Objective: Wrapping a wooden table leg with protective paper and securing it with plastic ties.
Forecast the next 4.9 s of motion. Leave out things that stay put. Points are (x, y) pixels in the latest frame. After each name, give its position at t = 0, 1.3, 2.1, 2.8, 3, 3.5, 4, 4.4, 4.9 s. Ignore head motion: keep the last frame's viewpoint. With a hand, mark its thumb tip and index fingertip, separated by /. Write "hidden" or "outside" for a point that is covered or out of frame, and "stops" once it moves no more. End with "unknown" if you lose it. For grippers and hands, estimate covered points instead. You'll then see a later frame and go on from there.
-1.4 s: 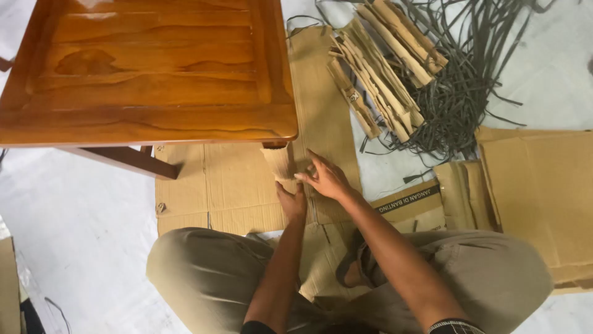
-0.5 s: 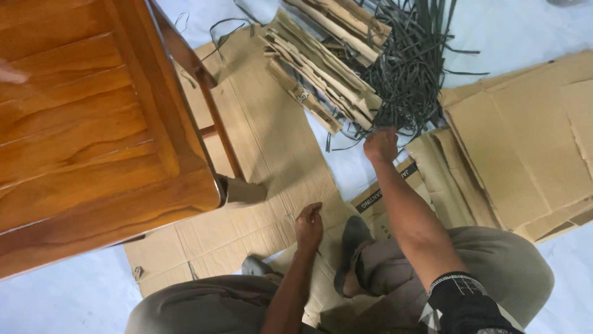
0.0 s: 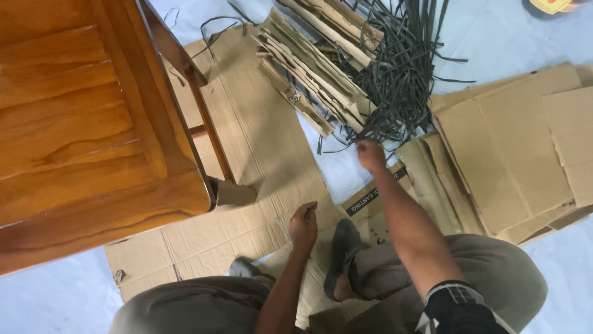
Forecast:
dark plastic tie strip: (363, 139) (327, 172) (254, 160) (224, 202) (227, 200) (239, 168) (253, 224) (223, 223) (218, 206)
brown cardboard sleeve: (233, 194) (233, 194) (233, 194) (216, 189) (218, 187) (217, 192) (213, 196) (207, 204) (205, 204)
left hand: (309, 213)/(315, 206) (303, 213)/(287, 188) (254, 232)/(242, 221) (223, 215)/(179, 192) (230, 211)/(178, 193) (228, 206)/(191, 194) (227, 206)/(188, 195) (221, 212)/(184, 199) (223, 219)/(189, 192)
right hand: (359, 146)/(357, 146) (326, 154)/(322, 154) (260, 166)/(253, 154) (205, 225)/(221, 208) (213, 222)/(221, 205) (235, 167)/(239, 156) (229, 179)/(220, 171) (205, 222)/(199, 209) (193, 224)/(195, 193)

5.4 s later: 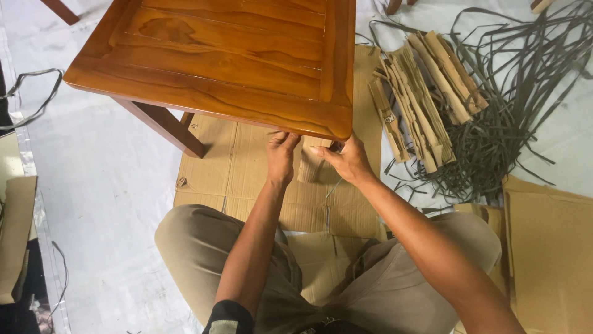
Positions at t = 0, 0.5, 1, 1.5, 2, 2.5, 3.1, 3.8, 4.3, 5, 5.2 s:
dark plastic tie strip: (335, 147) (281, 144) (300, 157) (311, 148) (316, 156) (315, 160) (317, 156) (315, 155) (319, 160) (317, 151) (317, 151)
left hand: (298, 131)/(297, 125) (293, 139)/(295, 141) (310, 150)/(309, 152) (316, 152)/(313, 153) (321, 154)/(317, 156) (321, 160)/(317, 164) (319, 162)/(317, 165) (322, 164)/(321, 168) (323, 169)/(322, 167) (323, 160)/(323, 164) (323, 158)/(323, 163)
right hand: (316, 152)/(328, 128) (312, 147)/(324, 135) (318, 149)/(329, 140) (336, 148)/(333, 144) (322, 166)/(319, 163) (324, 177)/(320, 179) (326, 161)/(324, 157) (311, 158)/(312, 153) (320, 157)/(318, 160) (334, 161)/(326, 153) (334, 159)/(326, 157)

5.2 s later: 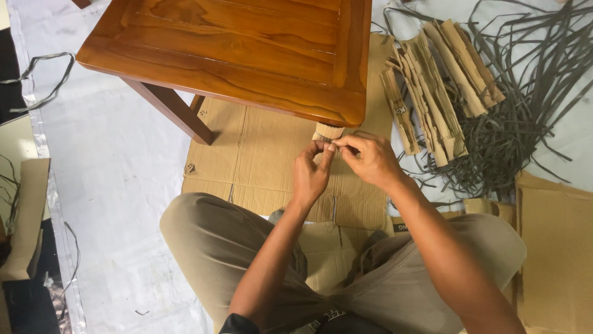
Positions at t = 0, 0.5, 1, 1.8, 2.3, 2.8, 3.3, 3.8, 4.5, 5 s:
left hand: (333, 147)/(332, 152) (319, 137)/(327, 142) (331, 141)/(329, 141) (331, 149)/(330, 147) (330, 152)/(329, 152) (330, 156)/(331, 157) (328, 155)/(328, 156) (333, 154)/(331, 157) (328, 146)/(330, 149) (324, 154)/(331, 140)
right hand: (344, 149)/(336, 147) (339, 146)/(338, 144) (339, 147)/(343, 142) (338, 148)/(335, 144) (349, 140)/(350, 139) (350, 130)/(352, 130) (348, 131)/(352, 131) (348, 130)/(351, 131) (348, 131)/(351, 129) (345, 148)/(343, 143)

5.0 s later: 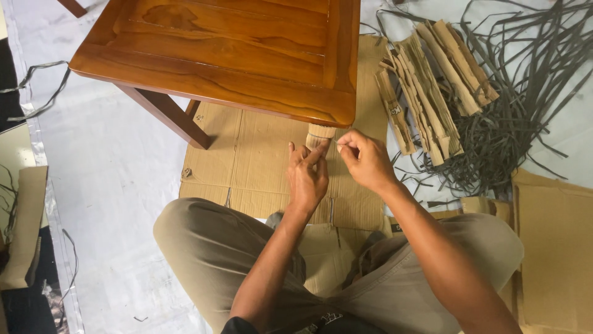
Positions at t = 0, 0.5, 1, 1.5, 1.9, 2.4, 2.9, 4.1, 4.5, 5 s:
left hand: (320, 155)/(327, 142) (320, 158)/(329, 143) (323, 159)/(326, 153) (325, 156)/(325, 156) (326, 151)/(326, 153) (322, 147)/(326, 141) (323, 145)/(326, 144) (324, 145)/(323, 143) (323, 147)/(324, 145) (319, 144)/(323, 142)
right hand: (341, 150)/(340, 144) (342, 132)/(344, 130) (336, 143)/(335, 139) (331, 152)/(326, 143) (333, 149)/(327, 144) (329, 149)/(329, 147) (331, 148)/(332, 145) (331, 149)/(330, 144) (331, 149)/(328, 142) (334, 147)/(333, 142)

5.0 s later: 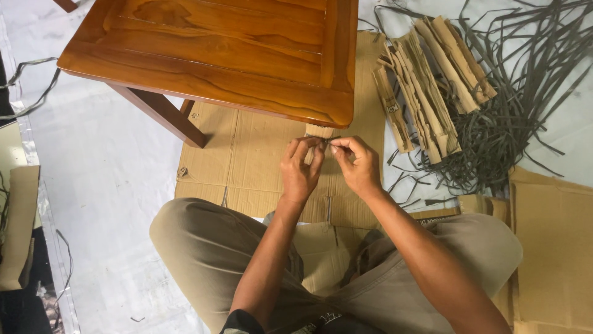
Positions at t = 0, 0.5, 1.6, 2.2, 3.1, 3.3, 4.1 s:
dark plastic tie strip: hidden hidden (397, 188) (378, 145) (332, 136) (302, 132) (313, 158)
left hand: (319, 144)/(323, 143) (318, 146)/(321, 143) (347, 205)/(346, 201) (331, 183)/(330, 182) (302, 133)/(304, 129) (295, 139)/(294, 136) (311, 159)/(311, 162)
right hand: (334, 148)/(333, 142) (342, 145)/(344, 144) (377, 196)/(384, 191) (378, 151)/(386, 146) (336, 135)/(333, 135) (338, 142)/(338, 140) (320, 169)/(322, 164)

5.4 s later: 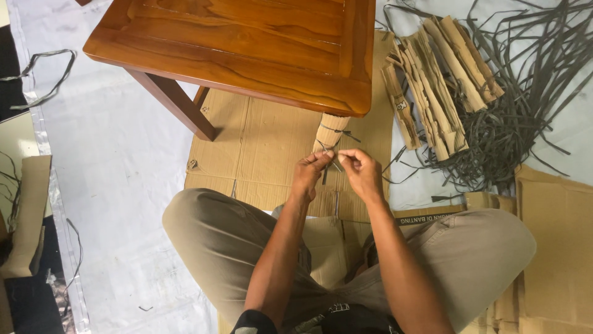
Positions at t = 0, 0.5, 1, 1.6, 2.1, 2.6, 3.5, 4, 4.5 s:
left hand: (332, 153)/(330, 154) (335, 156)/(333, 158) (330, 155)/(327, 152) (335, 157)/(334, 158) (332, 150)/(329, 157) (309, 144)/(325, 149) (328, 149)/(327, 149) (329, 155)/(325, 147) (333, 151)/(330, 150)
right hand: (339, 159)/(339, 154) (324, 153)/(327, 149) (329, 154)/(330, 151) (336, 155)/(333, 151) (339, 154)/(334, 150) (336, 150)/(334, 149) (334, 152)/(331, 149) (337, 156)/(327, 149) (343, 149)/(344, 144)

